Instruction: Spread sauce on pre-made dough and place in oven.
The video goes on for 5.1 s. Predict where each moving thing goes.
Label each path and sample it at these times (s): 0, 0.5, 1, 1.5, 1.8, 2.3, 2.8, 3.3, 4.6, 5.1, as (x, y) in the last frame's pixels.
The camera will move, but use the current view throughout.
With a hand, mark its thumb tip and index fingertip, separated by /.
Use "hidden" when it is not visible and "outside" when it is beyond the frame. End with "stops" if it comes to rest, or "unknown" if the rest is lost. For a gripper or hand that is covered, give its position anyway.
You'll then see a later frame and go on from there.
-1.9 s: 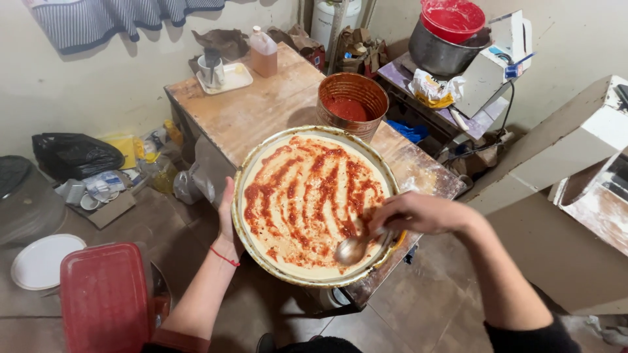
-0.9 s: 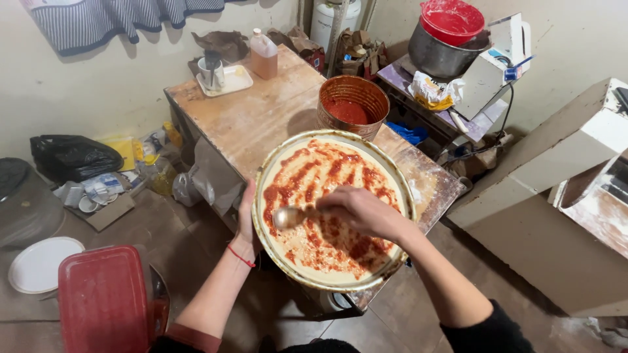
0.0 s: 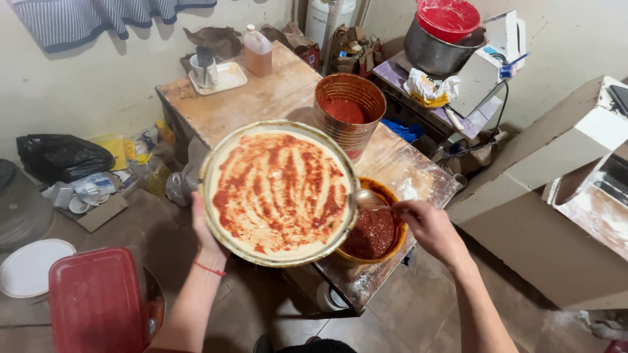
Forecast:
round pizza pan with dough: (280, 193) (287, 198) (322, 202) (326, 201) (339, 205) (399, 217) (495, 240) (603, 269) outside outside
metal spoon: (383, 205) (380, 227) hidden hidden hidden hidden hidden hidden hidden hidden
left hand: (194, 192)/(227, 174) (191, 185)/(232, 171) (223, 180)/(274, 176) (257, 198)/(273, 186) (272, 191)/(290, 182) (338, 185)/(355, 183) (435, 187)/(451, 193) (532, 199)/(551, 211) outside outside
right hand: (400, 218)/(392, 209) (394, 233)/(385, 220) (406, 192)/(401, 180) (410, 195)/(413, 186) (415, 211)/(416, 203) (480, 240)/(482, 241) outside/(612, 273) outside outside outside

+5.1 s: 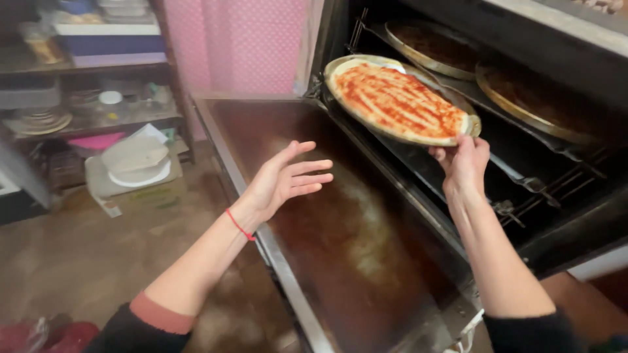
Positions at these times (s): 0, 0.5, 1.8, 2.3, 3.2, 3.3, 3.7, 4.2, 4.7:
round pizza pan with dough: (400, 100) (496, 101) hidden hidden hidden hidden hidden hidden hidden
left hand: (287, 141)/(308, 144) (340, 128)/(366, 138) (539, 336)/(540, 343) outside outside outside outside outside outside
right hand: (455, 134)/(453, 132) (523, 123)/(534, 129) outside/(513, 342) outside outside outside outside outside outside

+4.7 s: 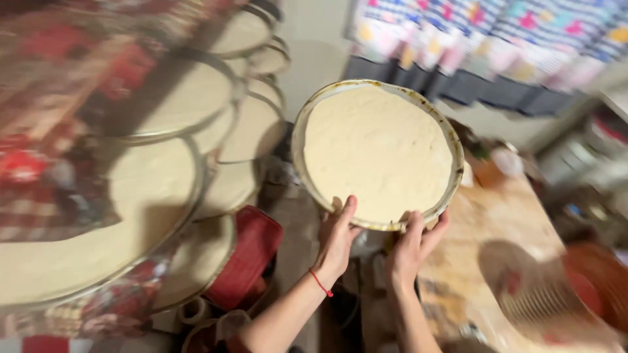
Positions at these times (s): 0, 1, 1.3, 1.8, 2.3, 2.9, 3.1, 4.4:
round pizza pan with dough: (378, 155) (472, 306) (488, 327) (483, 351) (501, 351) (517, 326) (525, 329) (510, 332)
left hand: (350, 203)/(354, 195) (377, 269)/(399, 270) (385, 267)/(402, 269) (389, 265)/(407, 278) (408, 259)/(428, 274) (411, 253)/(430, 261) (415, 259)/(434, 265) (407, 253)/(423, 258)
right hand: (416, 214)/(438, 203) outside outside outside/(498, 314) (484, 332)/(516, 298) outside outside outside

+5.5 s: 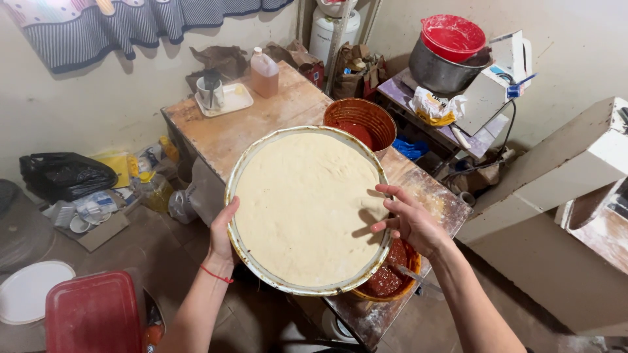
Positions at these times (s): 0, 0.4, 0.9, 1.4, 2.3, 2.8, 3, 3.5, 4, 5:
metal spoon: (410, 274) (410, 274) (410, 274) (412, 251) (413, 232) (394, 215) (394, 219) (409, 213) (351, 181) (360, 174)
round pizza pan with dough: (310, 210) (307, 205) (311, 208) (319, 212) (287, 212) (272, 225) (271, 225) (296, 229) (338, 234) (357, 221)
left hand: (234, 198)/(256, 189) (230, 197)/(252, 187) (234, 198)/(257, 189) (243, 200)/(267, 193) (206, 219)/(230, 201) (194, 232)/(220, 215) (194, 231)/(220, 214) (226, 226)/(250, 215) (258, 214)/(286, 207) (275, 182)/(302, 180)
right hand: (387, 200)/(377, 188) (388, 206)/(389, 185) (325, 231)/(343, 188) (330, 202)/(343, 163) (420, 249)/(420, 244) (396, 226)/(392, 219) (395, 229)/(393, 224) (415, 231)/(412, 222) (376, 208)/(363, 198) (380, 196)/(369, 184)

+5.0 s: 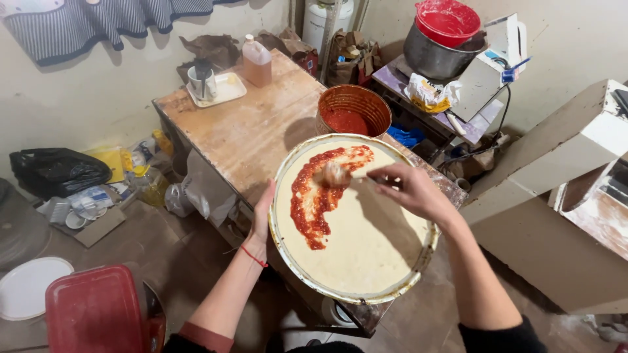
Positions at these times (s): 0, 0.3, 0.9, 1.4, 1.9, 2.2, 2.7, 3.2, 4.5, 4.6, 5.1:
metal spoon: (357, 178) (323, 200) (339, 209) (333, 215) (334, 210) (378, 165) (350, 209) (410, 182) (396, 195) (399, 182) (386, 172)
round pizza pan with dough: (353, 218) (357, 215) (353, 209) (358, 208) (360, 214) (353, 212) (357, 216) (337, 216) (322, 214) (321, 217) (321, 231)
left hand: (270, 180)/(297, 177) (280, 163)/(309, 165) (277, 144)/(311, 152) (284, 139)/(318, 151) (288, 144)/(321, 156) (280, 145)/(315, 155) (287, 147)/(321, 157) (264, 160)/(295, 164) (238, 184)/(272, 178) stops
right hand: (376, 192)/(365, 180) (352, 201)/(335, 191) (376, 207)/(360, 197) (366, 207)/(350, 200) (367, 212)/(353, 204) (401, 177)/(392, 167) (375, 212)/(362, 203) (432, 191)/(426, 178) (428, 207)/(417, 195) (439, 200)/(424, 188) (408, 175)/(395, 168)

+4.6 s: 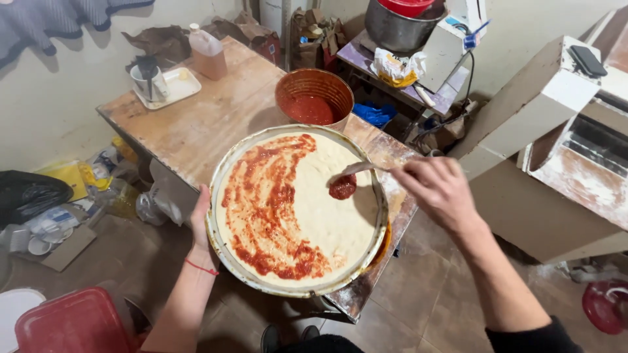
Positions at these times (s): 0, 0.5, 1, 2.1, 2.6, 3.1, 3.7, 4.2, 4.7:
metal spoon: (371, 167) (358, 157) (367, 165) (357, 188) (342, 178) (332, 172) (328, 208) (339, 239) (332, 234)
round pizza pan with dough: (297, 210) (298, 225) (289, 218) (291, 208) (289, 215) (299, 215) (294, 211) stops
left hand: (203, 185)/(241, 176) (204, 185)/(243, 180) (191, 186)/(233, 178) (190, 178)/(231, 168) (193, 177)/(235, 173) (202, 172)/(247, 169) (201, 169)/(244, 169) stops
right hand: (412, 180)/(396, 170) (380, 158)/(367, 152) (393, 162)/(375, 157) (385, 183)/(372, 180) (378, 178)/(357, 169) (361, 180)/(348, 167) (359, 209)/(341, 198) (365, 222)/(342, 214) (365, 221)/(344, 209)

